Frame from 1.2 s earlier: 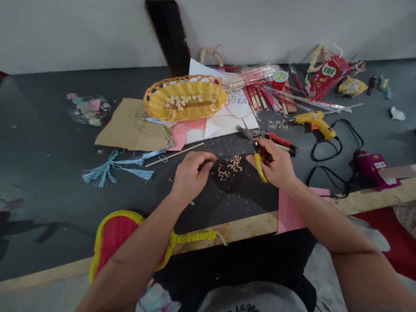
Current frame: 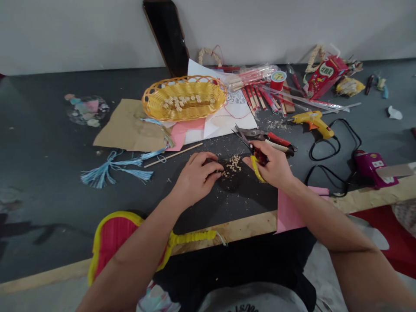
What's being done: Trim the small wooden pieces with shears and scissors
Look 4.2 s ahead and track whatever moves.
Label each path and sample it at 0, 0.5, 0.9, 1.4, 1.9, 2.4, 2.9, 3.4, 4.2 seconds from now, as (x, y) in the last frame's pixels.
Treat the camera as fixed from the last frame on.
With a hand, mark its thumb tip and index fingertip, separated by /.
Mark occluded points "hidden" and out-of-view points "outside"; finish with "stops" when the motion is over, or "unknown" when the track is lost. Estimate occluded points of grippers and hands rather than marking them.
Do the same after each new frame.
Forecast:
yellow and red handled scissors: (252, 152) (250, 154) (246, 156) (232, 170) (232, 171) (232, 171) (244, 156) (277, 124) (301, 105)
small wooden piece: hidden hidden (222, 166) (215, 165) (215, 166) (215, 166) (213, 160) (209, 160) (208, 161)
left hand: (218, 172)/(223, 170) (223, 175)/(226, 178) (221, 165)/(220, 170) (218, 164)/(217, 168) (219, 164)/(217, 169) (223, 166)/(217, 168) (216, 159)/(212, 162) (213, 159)/(212, 156) (212, 160)/(208, 157)
right hand: (244, 159)/(246, 146) (243, 160)/(244, 148) (240, 165)/(241, 151) (228, 183)/(225, 164) (227, 183)/(225, 164) (228, 182)/(226, 165) (237, 166)/(238, 148) (275, 135)/(278, 113) (310, 106)/(300, 98)

